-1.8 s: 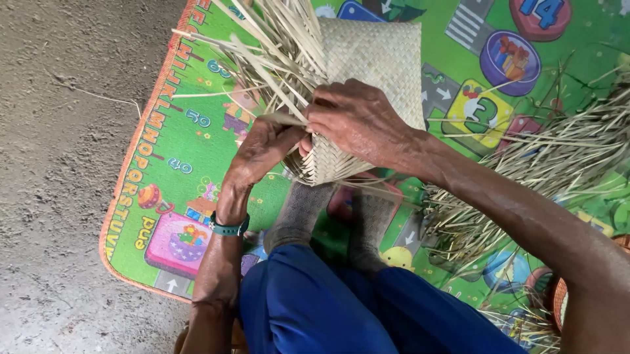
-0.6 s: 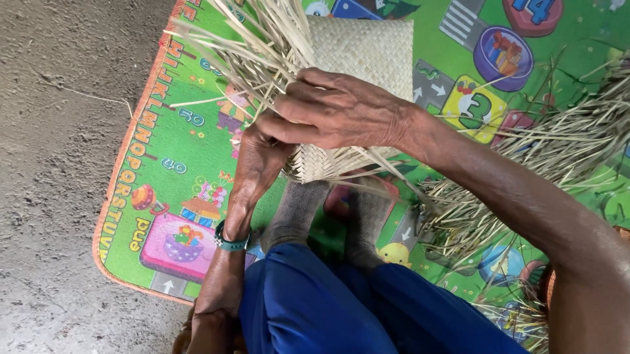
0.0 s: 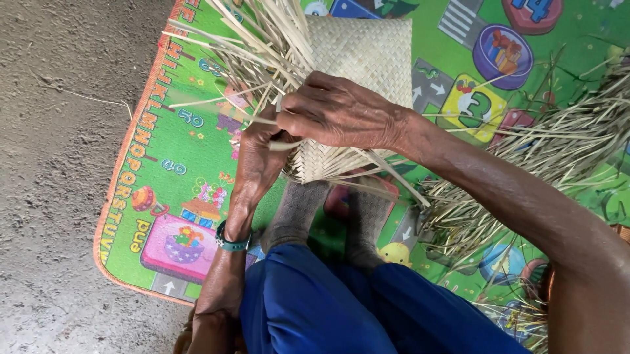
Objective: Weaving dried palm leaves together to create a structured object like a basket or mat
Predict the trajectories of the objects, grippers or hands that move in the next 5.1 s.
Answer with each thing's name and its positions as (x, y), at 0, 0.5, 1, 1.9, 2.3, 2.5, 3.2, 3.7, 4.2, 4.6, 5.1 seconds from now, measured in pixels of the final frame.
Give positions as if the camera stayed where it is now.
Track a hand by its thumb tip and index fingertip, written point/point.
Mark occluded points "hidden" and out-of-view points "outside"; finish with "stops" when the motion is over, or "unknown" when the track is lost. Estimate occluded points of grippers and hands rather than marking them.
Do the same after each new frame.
left hand: (281, 119)/(284, 121) (303, 133)/(309, 125) (312, 135)/(305, 129) (302, 120)/(307, 134) (300, 123)/(301, 125) (302, 123)/(301, 124) (304, 123)/(302, 124) (297, 129)/(308, 131) (289, 126)/(297, 127) (292, 120)/(298, 126) (292, 120)/(297, 117)
right hand: (300, 120)/(286, 117) (312, 113)/(297, 117) (320, 95)/(325, 104) (358, 67)/(364, 57) (318, 101)/(324, 114) (307, 110)/(312, 110) (312, 113)/(305, 111) (304, 102)/(302, 110) (313, 120)/(309, 122) (309, 114)/(304, 109) (319, 119)/(303, 111)

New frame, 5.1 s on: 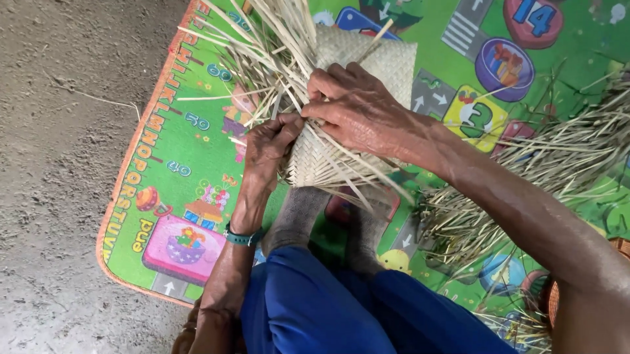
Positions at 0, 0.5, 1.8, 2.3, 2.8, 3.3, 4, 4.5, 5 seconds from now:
left hand: (299, 124)/(304, 121) (306, 129)/(303, 121) (306, 127)/(309, 127) (312, 128)/(312, 133) (308, 125)/(303, 124) (304, 125)/(299, 110) (309, 129)/(308, 142) (303, 117)/(304, 140) (312, 122)/(314, 128)
right hand: (326, 123)/(311, 115) (310, 112)/(316, 115) (324, 122)/(322, 117) (321, 91)/(329, 103) (314, 96)/(317, 102) (318, 116)/(306, 108) (315, 107)/(314, 107) (331, 139)/(326, 139) (335, 118)/(330, 109)

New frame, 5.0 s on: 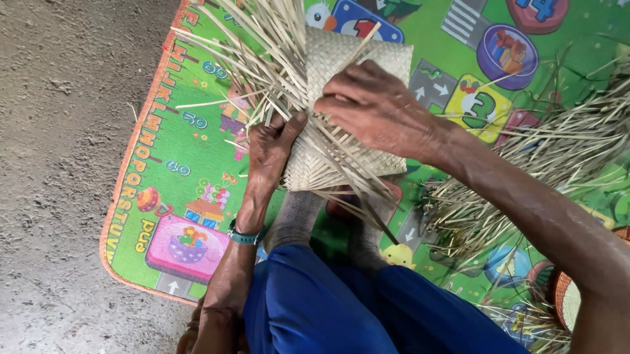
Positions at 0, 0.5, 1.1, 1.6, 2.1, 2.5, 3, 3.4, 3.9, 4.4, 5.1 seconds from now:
left hand: (306, 116)/(308, 122) (299, 121)/(302, 125) (302, 122)/(301, 136) (308, 118)/(293, 137) (308, 144)/(303, 143) (305, 142)/(304, 132) (295, 134)/(300, 144) (291, 138)/(294, 145) (295, 136)/(301, 130) (297, 128)/(294, 159) (309, 139)/(304, 140)
right hand: (329, 111)/(324, 103) (314, 119)/(312, 115) (328, 129)/(323, 132) (326, 116)/(314, 106) (323, 120)/(321, 112) (317, 130)/(319, 126) (317, 119)/(315, 122) (302, 136)/(310, 125) (295, 120)/(308, 113) (317, 143)/(316, 139) (299, 90)/(297, 94)

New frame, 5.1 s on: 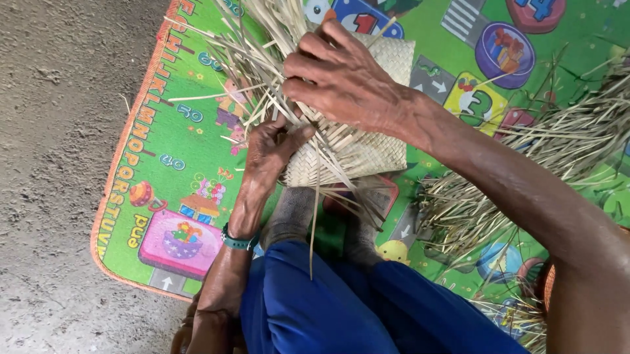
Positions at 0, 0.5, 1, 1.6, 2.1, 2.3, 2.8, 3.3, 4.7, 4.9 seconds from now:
left hand: (309, 132)/(304, 133) (298, 119)/(305, 122) (295, 113)/(303, 108) (293, 112)/(303, 108) (297, 103)/(306, 94) (297, 103)/(304, 109) (298, 102)/(305, 107) (311, 112)/(313, 104) (291, 105)/(300, 107) (282, 114)/(294, 112)
right hand: (299, 81)/(298, 86) (293, 79)/(300, 79) (293, 77)/(300, 72) (299, 66)/(307, 66) (303, 63)/(315, 63) (306, 61)/(315, 63) (305, 61)/(314, 63) (299, 68)/(308, 69) (328, 107)/(316, 108) (326, 80)/(308, 66)

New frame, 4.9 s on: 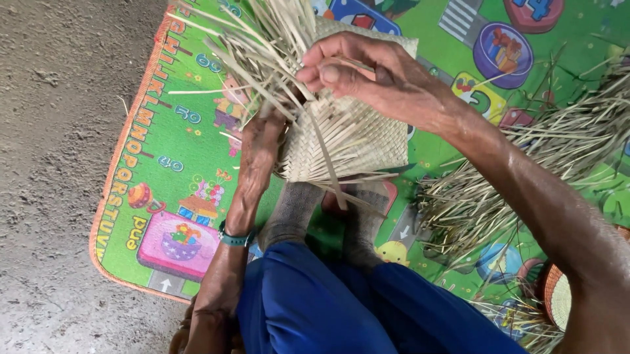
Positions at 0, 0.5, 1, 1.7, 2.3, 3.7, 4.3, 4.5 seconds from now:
left hand: (281, 114)/(293, 113) (303, 137)/(297, 122) (294, 122)/(302, 124) (294, 126)/(295, 119) (299, 136)/(300, 120) (295, 126)/(295, 122) (297, 118)/(296, 115) (299, 118)/(299, 116)
right hand: (326, 81)/(308, 67) (343, 81)/(349, 78) (311, 120)/(294, 96) (314, 143)/(315, 134) (311, 136)/(307, 118) (314, 154)/(305, 153) (313, 138)/(298, 98) (303, 146)/(303, 133)

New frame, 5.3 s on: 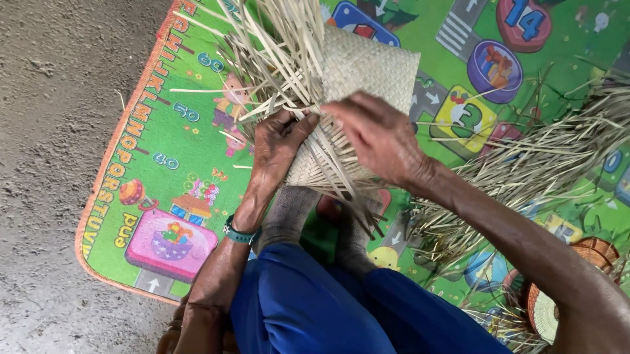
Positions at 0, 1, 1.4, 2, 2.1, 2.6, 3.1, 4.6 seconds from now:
left hand: (316, 118)/(313, 123) (314, 117)/(313, 104) (319, 120)/(316, 108) (319, 106)/(325, 121) (321, 105)/(328, 123) (316, 113)/(317, 122) (310, 123)/(317, 121) (270, 173)/(308, 149)
right hand: (341, 117)/(327, 112) (334, 111)/(315, 95) (329, 114)/(329, 110) (331, 153)/(336, 167) (333, 151)/(333, 165) (351, 113)/(331, 107) (333, 118)/(318, 108) (315, 129)/(305, 127)

